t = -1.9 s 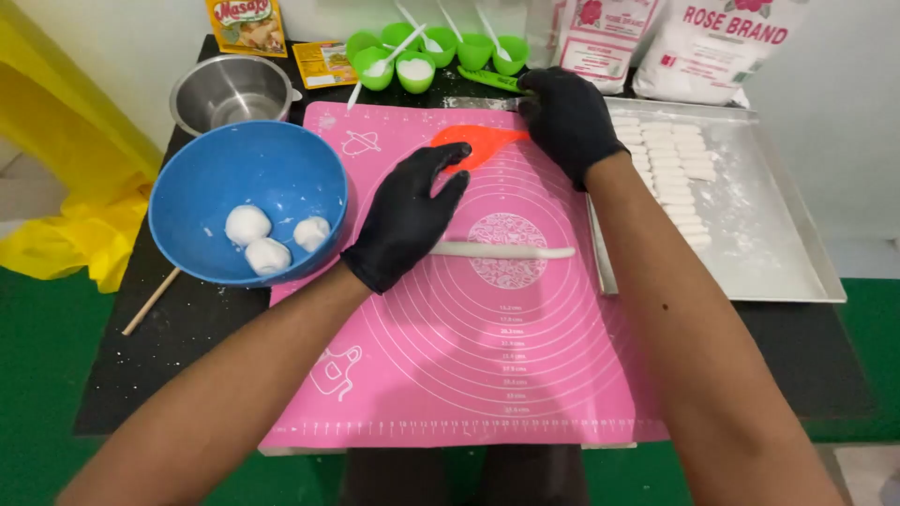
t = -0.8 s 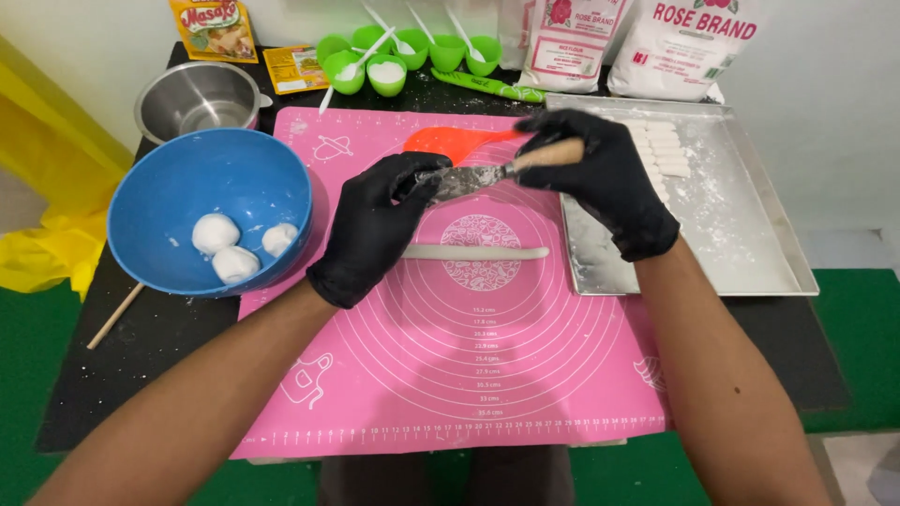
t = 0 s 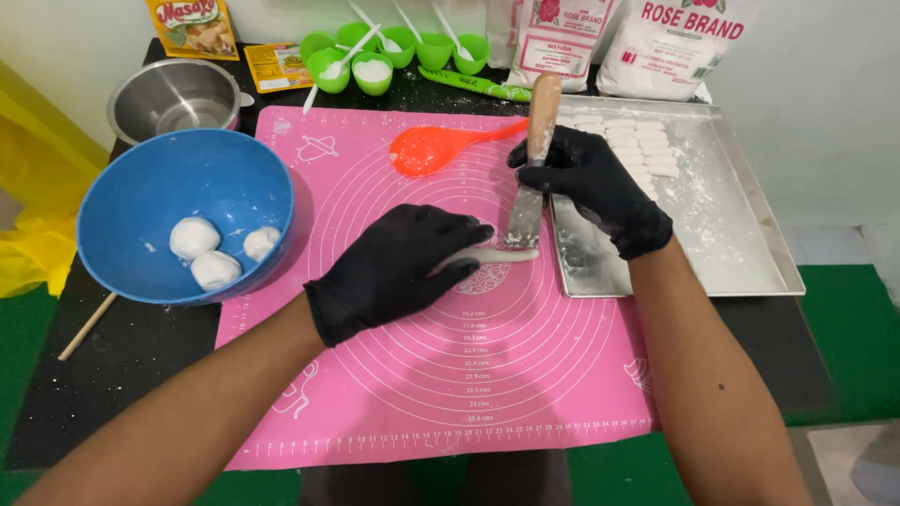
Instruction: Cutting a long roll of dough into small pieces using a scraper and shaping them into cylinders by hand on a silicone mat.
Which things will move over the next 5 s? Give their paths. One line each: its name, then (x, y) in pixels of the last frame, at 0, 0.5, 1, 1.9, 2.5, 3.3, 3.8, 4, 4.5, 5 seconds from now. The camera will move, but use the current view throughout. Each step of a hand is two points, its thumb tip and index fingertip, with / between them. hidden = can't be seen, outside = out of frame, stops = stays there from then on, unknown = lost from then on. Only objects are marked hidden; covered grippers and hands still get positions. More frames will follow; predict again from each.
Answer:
metal scraper with wooden handle: (534, 160) (525, 167) (523, 170) (513, 174) (512, 175) (514, 170) (511, 175) (509, 175) (485, 180) (470, 191)
left hand: (475, 263)/(487, 237) (485, 289)/(494, 252) (491, 298)/(505, 253) (490, 290)/(500, 250) (491, 292)/(501, 252) (476, 262)/(480, 235) (457, 263)/(468, 250) (459, 263)/(470, 251) (457, 253)/(463, 235) (453, 240)/(457, 223)
right hand: (516, 181)/(518, 156) (505, 191)/(506, 161) (494, 191)/(501, 170) (483, 204)/(501, 185) (483, 204)/(503, 186) (490, 197)/(497, 169) (489, 201)/(492, 173) (484, 203)/(489, 173) (460, 214)/(477, 194) (448, 226)/(473, 210)

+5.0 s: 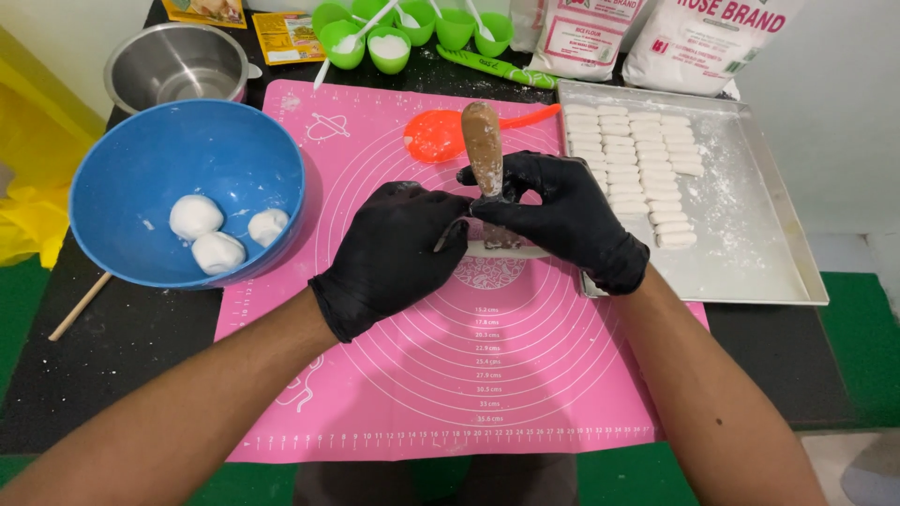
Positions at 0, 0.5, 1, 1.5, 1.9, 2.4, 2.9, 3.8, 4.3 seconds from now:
metal scraper with wooden handle: (489, 180) (514, 160) (506, 169) (493, 172) (481, 171) (455, 177) (452, 182) (463, 167) (461, 174)
left hand: (466, 230)/(471, 212) (463, 210)/(471, 193) (466, 222)/(457, 213) (463, 228)/(448, 219) (451, 205)/(445, 196) (420, 177)/(438, 141) (429, 178)/(430, 126) (401, 145)/(432, 127) (471, 179)/(451, 129)
right hand: (463, 215)/(491, 200) (481, 192)/(493, 165) (474, 198)/(488, 170) (462, 211)/(476, 179) (459, 220)/(480, 208) (453, 224)/(469, 208) (453, 223)/(465, 210) (453, 213)/(470, 202) (441, 221)/(457, 213)

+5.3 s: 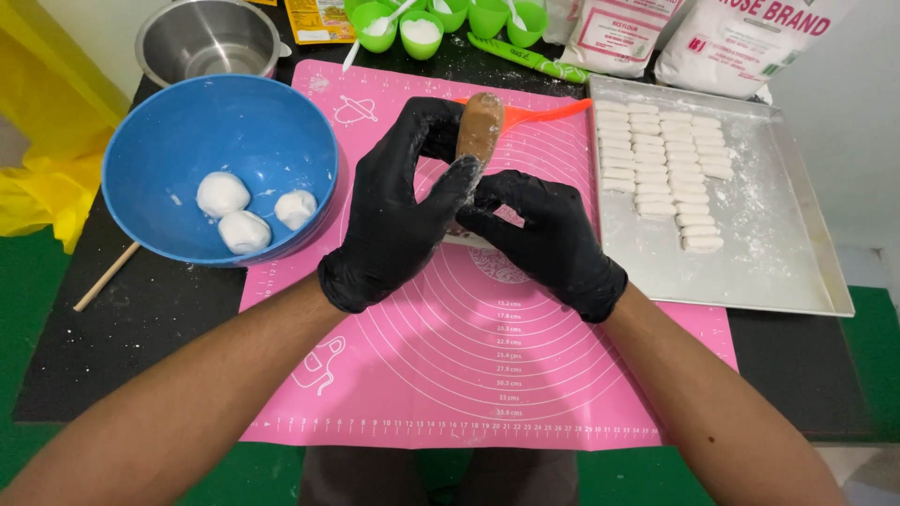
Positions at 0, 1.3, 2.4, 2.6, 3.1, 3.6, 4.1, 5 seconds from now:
metal scraper with wooden handle: (472, 162) (477, 152) (598, 161) (587, 178) (588, 186) (588, 190) (589, 207) (586, 199)
left hand: (472, 155)/(466, 132) (481, 151)/(465, 103) (505, 229)/(515, 205) (516, 268)/(530, 234) (518, 272)/(542, 239) (518, 278)/(543, 244) (517, 272)/(538, 241) (498, 266)/(512, 226)
right hand: (464, 214)/(472, 211) (468, 206)/(479, 184) (568, 189)/(568, 148) (557, 214)/(555, 167) (548, 230)/(551, 200) (543, 234)/(550, 212) (551, 250)/(554, 229) (548, 225)/(546, 220)

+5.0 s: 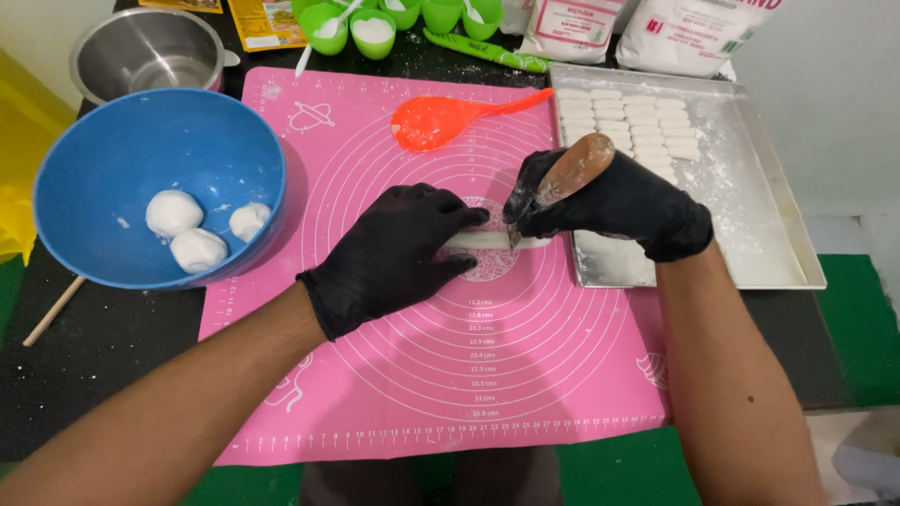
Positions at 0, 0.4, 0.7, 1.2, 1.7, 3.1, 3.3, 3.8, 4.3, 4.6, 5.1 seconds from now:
metal scraper with wooden handle: (551, 191) (553, 159) (525, 185) (519, 191) (520, 194) (514, 177) (490, 192) (481, 191) (474, 198) (495, 172) (470, 190)
left hand: (469, 265)/(480, 224) (468, 256)/(475, 221) (462, 259)/(464, 234) (459, 255)/(462, 233) (462, 253)/(461, 233) (430, 209)/(437, 199) (427, 208)/(425, 207) (434, 228)/(426, 223) (433, 228)/(422, 222) (429, 207)/(433, 203) (410, 126)/(426, 137)
right hand: (515, 221)/(513, 216) (520, 199)/(520, 168) (488, 218)/(487, 192) (475, 236)/(474, 210) (472, 242)/(474, 219) (464, 202)/(467, 181) (443, 214)/(443, 195) (433, 216)/(430, 202) (424, 223)/(421, 202) (449, 191)/(453, 179) (420, 209)/(428, 207)

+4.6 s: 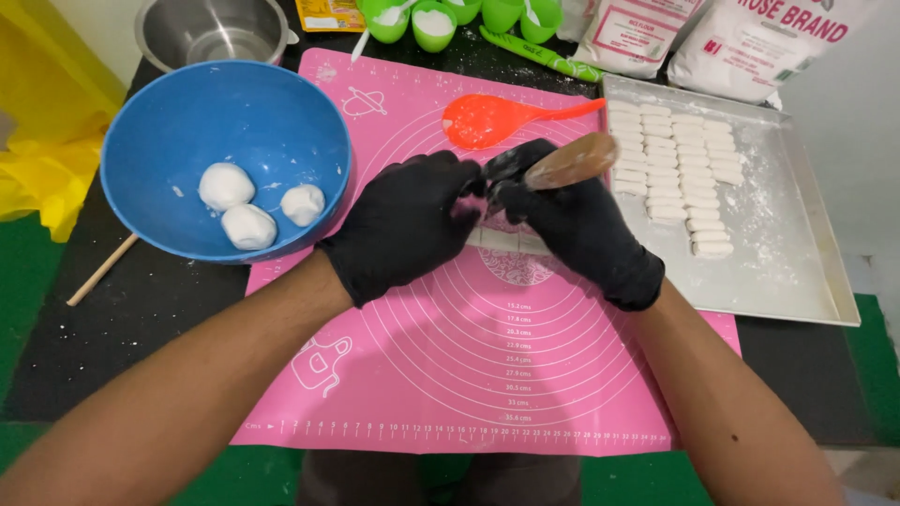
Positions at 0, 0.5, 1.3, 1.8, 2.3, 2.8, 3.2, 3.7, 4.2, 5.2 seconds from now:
metal scraper with wooden handle: (543, 174) (514, 190) (484, 197) (472, 188) (473, 172) (482, 180) (587, 117) (595, 110) (571, 138) (558, 160)
left hand: (470, 203)/(473, 199) (464, 120)/(476, 133) (460, 116)/(467, 119) (434, 102)/(473, 103) (460, 127)/(481, 109) (442, 103)/(472, 100) (467, 127)/(484, 113) (504, 233)/(516, 201) (500, 270)/(509, 219) (516, 282)/(522, 206)
right hand: (495, 189)/(499, 178) (462, 204)/(469, 203) (426, 230)/(439, 192) (437, 235)/(436, 203) (440, 233)/(448, 203) (450, 222)/(467, 204) (537, 133)/(542, 145) (546, 137)/(569, 122) (539, 153)/(558, 156) (530, 184)/(549, 185)

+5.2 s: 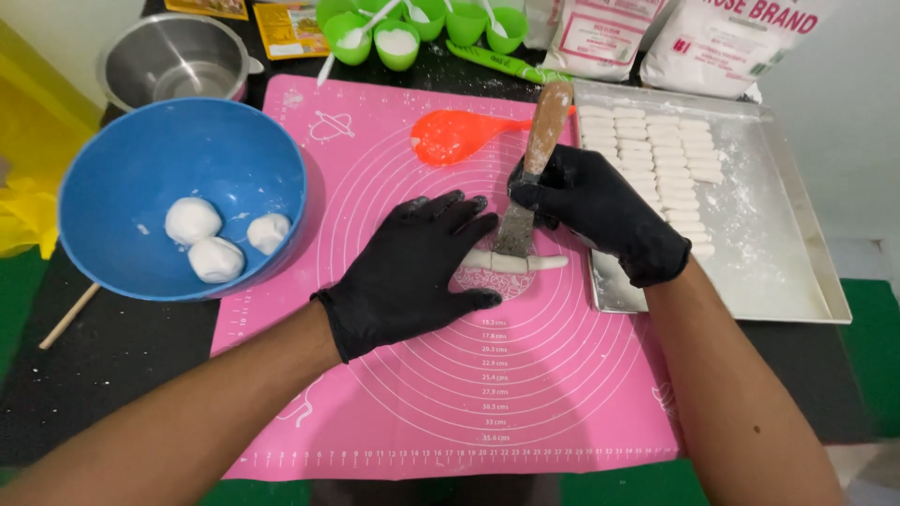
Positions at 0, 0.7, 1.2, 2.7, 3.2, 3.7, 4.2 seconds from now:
metal scraper with wooden handle: (533, 171) (529, 185) (520, 225) (461, 230) (557, 157) (571, 154) (576, 160)
small cut piece of white dough: (509, 264) (509, 275) (518, 316) (449, 156) (452, 180) (466, 194) (468, 201)
left hand: (496, 298)/(499, 220) (499, 297)/(499, 222) (492, 244)/(492, 200) (423, 161)/(448, 142) (491, 219)/(462, 122) (496, 221)/(484, 149) (489, 227)/(488, 160)
right hand: (507, 197)/(526, 197) (505, 213)/(526, 213) (505, 261)/(521, 261) (468, 224)/(464, 199) (515, 156)/(542, 128) (531, 155)/(555, 129) (524, 166)/(546, 139)

